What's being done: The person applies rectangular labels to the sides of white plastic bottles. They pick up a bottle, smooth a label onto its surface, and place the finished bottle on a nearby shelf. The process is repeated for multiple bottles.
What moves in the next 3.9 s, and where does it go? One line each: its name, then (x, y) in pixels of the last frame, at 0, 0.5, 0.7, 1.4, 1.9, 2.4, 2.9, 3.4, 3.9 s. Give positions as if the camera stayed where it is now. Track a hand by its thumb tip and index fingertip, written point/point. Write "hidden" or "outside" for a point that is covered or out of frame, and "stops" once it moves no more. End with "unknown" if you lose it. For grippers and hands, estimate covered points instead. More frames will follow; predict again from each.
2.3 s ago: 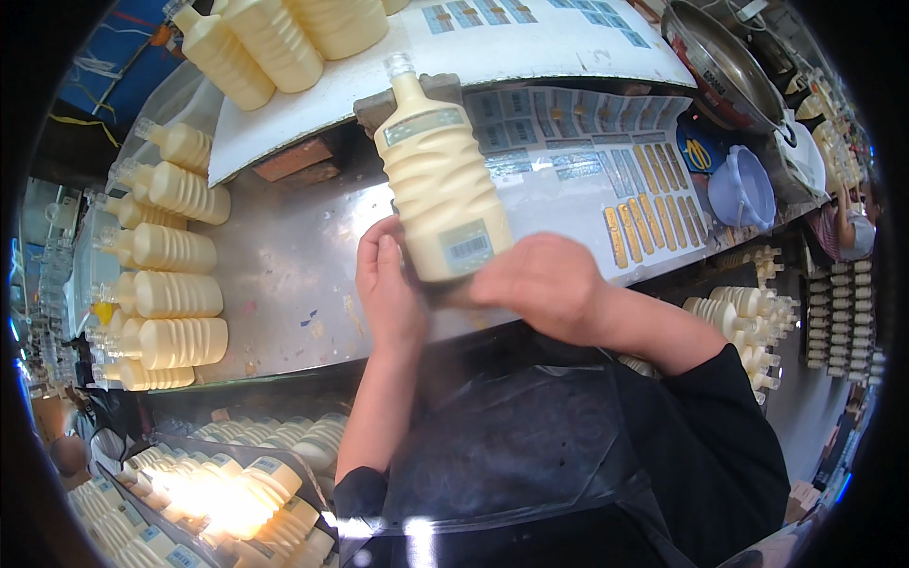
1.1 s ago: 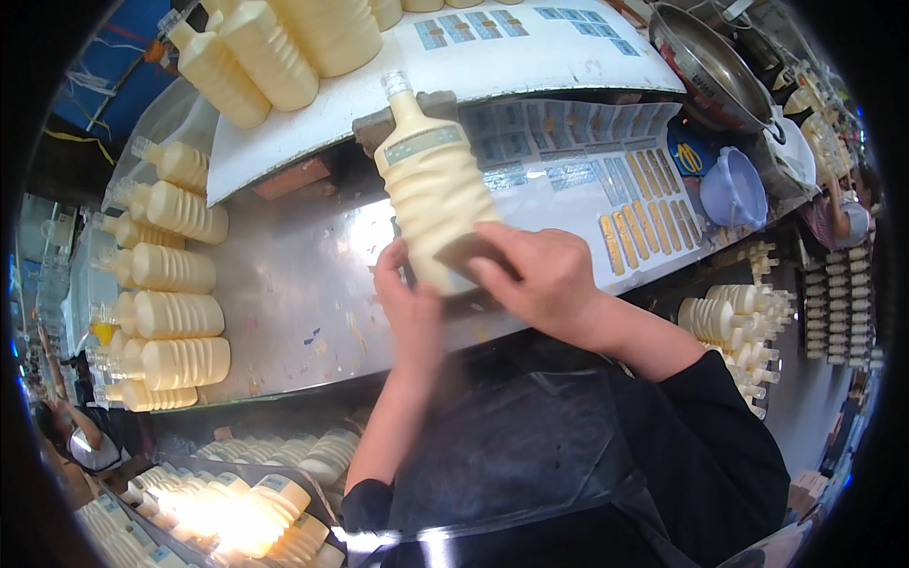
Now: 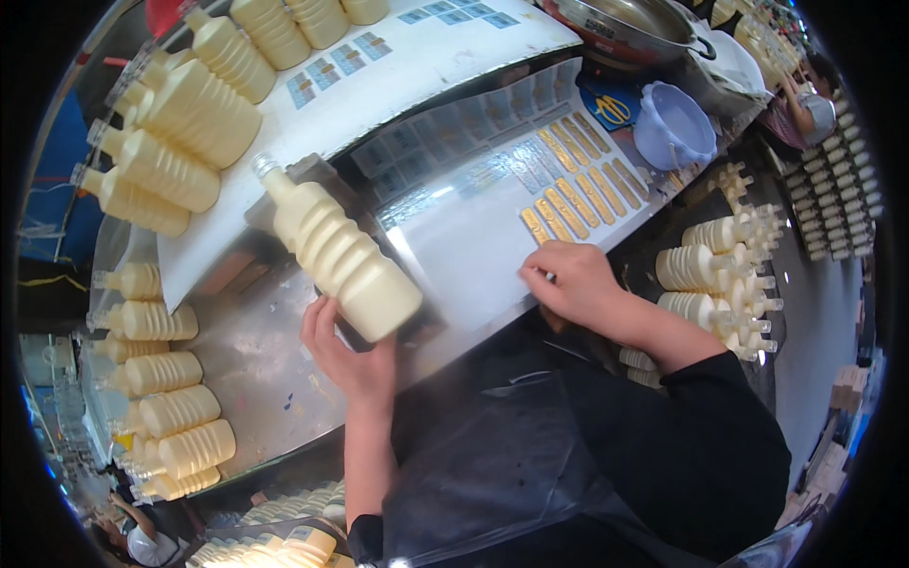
cream ribbed bottle: (341, 258) (337, 253) (338, 252) (320, 249) (337, 261) (340, 260) stops
flat brown squeegee: (552, 312) (532, 315) (523, 316) (480, 321) (399, 234) (393, 243) (395, 237) (396, 245) (395, 246)
gold strip label: (538, 230) (528, 251) (534, 271) (416, 242) (313, 220) stops
left hand: (388, 317)/(335, 298) (395, 327)/(364, 300) (426, 329)/(407, 307) (386, 280)/(377, 267) (285, 237)/(287, 244) (284, 241)/(286, 252) (295, 223)/(282, 222) stops
right hand: (532, 275)/(535, 274) (556, 300)/(549, 274) (550, 298)/(547, 285) (412, 282)/(396, 261) (330, 196)/(341, 202) (329, 203)/(344, 201) (330, 200)/(343, 188) (330, 205)/(334, 191) (328, 207)/(334, 192)

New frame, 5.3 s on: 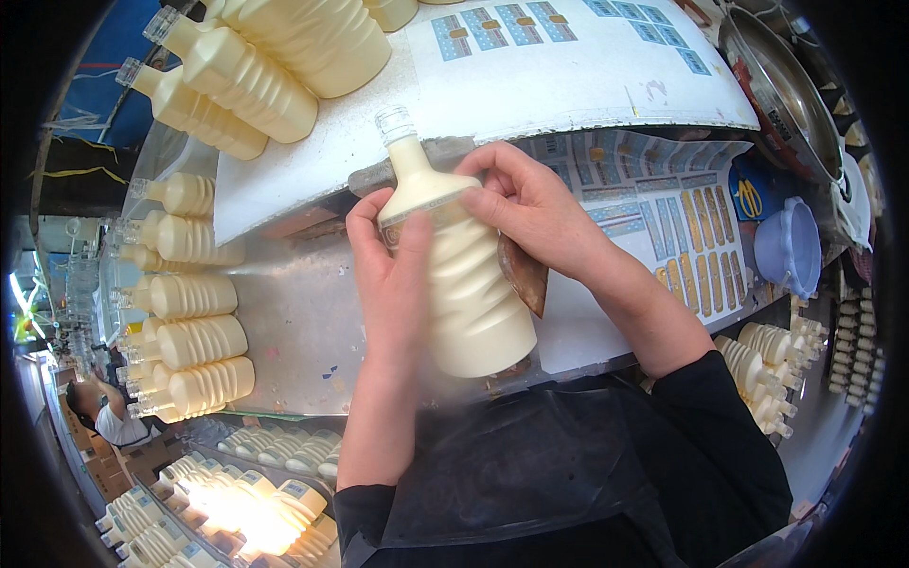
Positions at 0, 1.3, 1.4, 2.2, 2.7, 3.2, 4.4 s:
flat brown squeegee: (523, 275) (529, 274) (531, 273) (523, 270) (517, 275) (532, 275) (460, 203)
right hand: (462, 198)/(462, 181) (463, 191)/(458, 178) (462, 190)/(457, 177) (459, 195)/(462, 178) (456, 199)/(468, 181) (467, 199)/(470, 181) (484, 188)/(480, 155)

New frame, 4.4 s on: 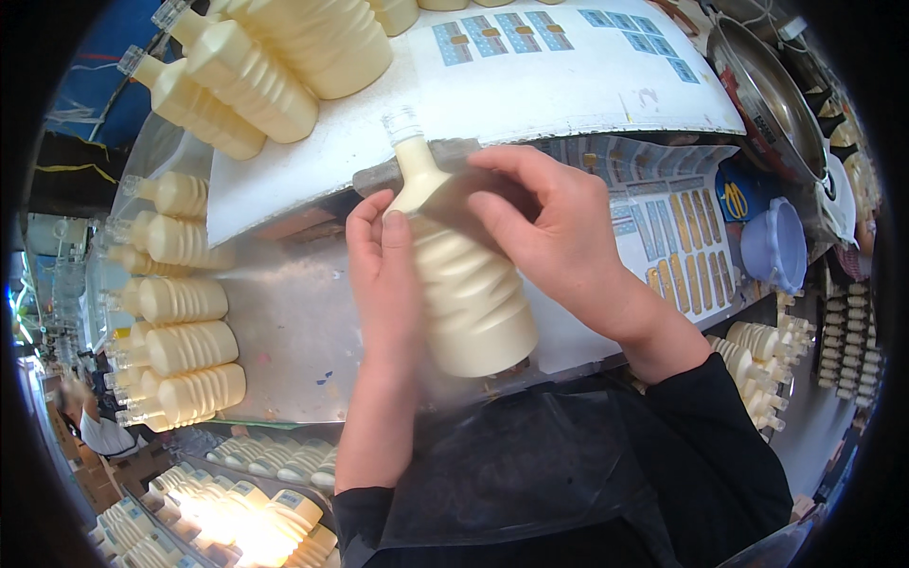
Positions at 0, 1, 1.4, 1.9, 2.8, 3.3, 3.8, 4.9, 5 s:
flat brown squeegee: (466, 203) (518, 277) (517, 281) (523, 278) (525, 277) (520, 280) (524, 278) hidden hidden
gold strip label: (433, 222) (434, 215) (436, 217) (439, 218) (444, 216) (439, 218) (440, 220) (462, 213) (459, 212)
left hand: (390, 212)/(390, 195) (393, 211)/(403, 199) (391, 212)/(404, 199) (397, 212)/(405, 195) (411, 210)/(408, 199) (395, 212)/(405, 200) (393, 222)/(392, 202) (368, 227)/(403, 204) (372, 225)/(404, 202)
right hand: (490, 189)/(485, 157) (456, 209)/(472, 181) (460, 208)/(470, 183) (464, 207)/(473, 183) (468, 206)/(475, 182) (462, 210)/(475, 182) (476, 199)/(478, 179) (446, 297)/(404, 283) (447, 266)/(409, 249)

